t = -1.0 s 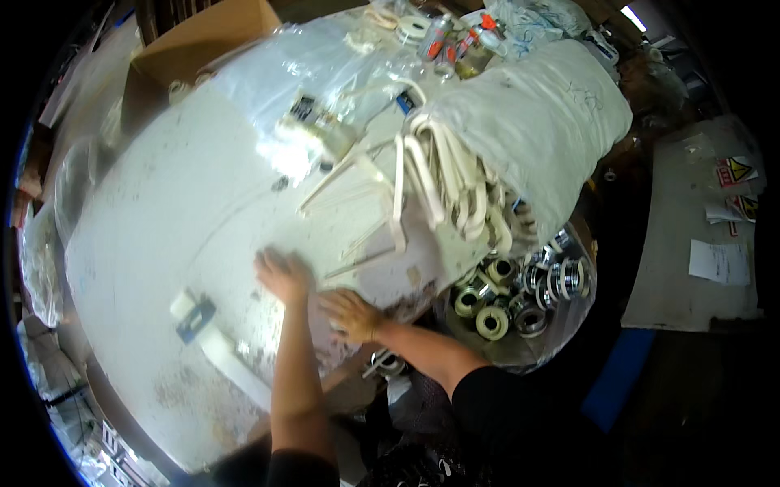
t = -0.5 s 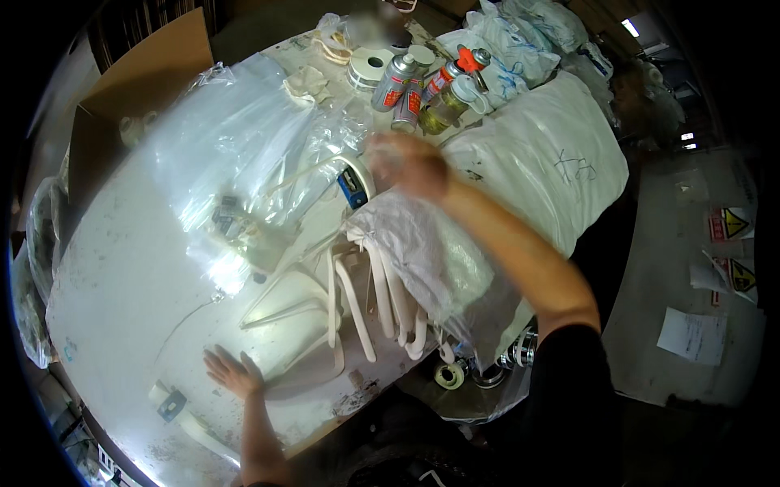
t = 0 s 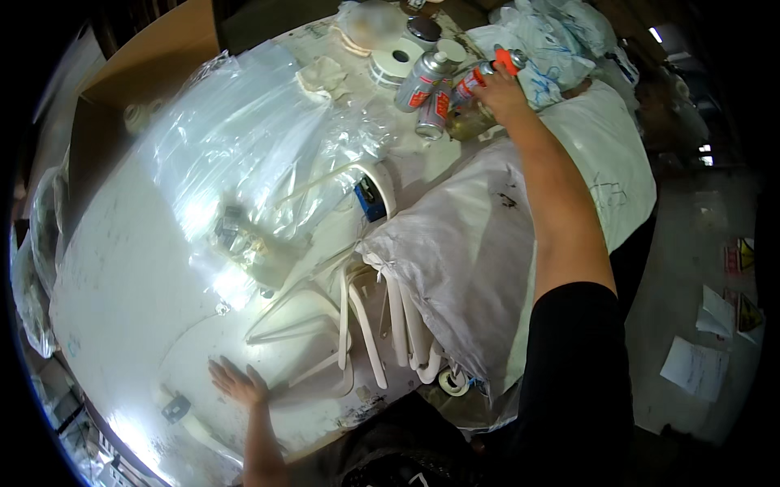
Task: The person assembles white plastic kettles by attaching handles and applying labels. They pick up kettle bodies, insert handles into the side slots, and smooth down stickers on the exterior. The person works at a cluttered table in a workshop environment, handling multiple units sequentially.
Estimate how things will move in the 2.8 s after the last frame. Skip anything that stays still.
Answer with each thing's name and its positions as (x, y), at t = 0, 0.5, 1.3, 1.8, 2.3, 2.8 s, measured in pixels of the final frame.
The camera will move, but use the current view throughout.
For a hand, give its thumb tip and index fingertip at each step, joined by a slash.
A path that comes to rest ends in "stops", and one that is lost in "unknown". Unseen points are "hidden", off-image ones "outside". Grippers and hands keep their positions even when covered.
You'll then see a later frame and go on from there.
clear tea bottle: (470, 119) (465, 148) outside outside hidden hidden
white bottle lid with strap: (503, 122) (499, 142) hidden hidden hidden hidden
left hand: (246, 368)/(220, 359) (246, 359)/(220, 350) outside outside unknown
right hand: (488, 102)/(473, 88) (489, 167)/(507, 121) outside unknown

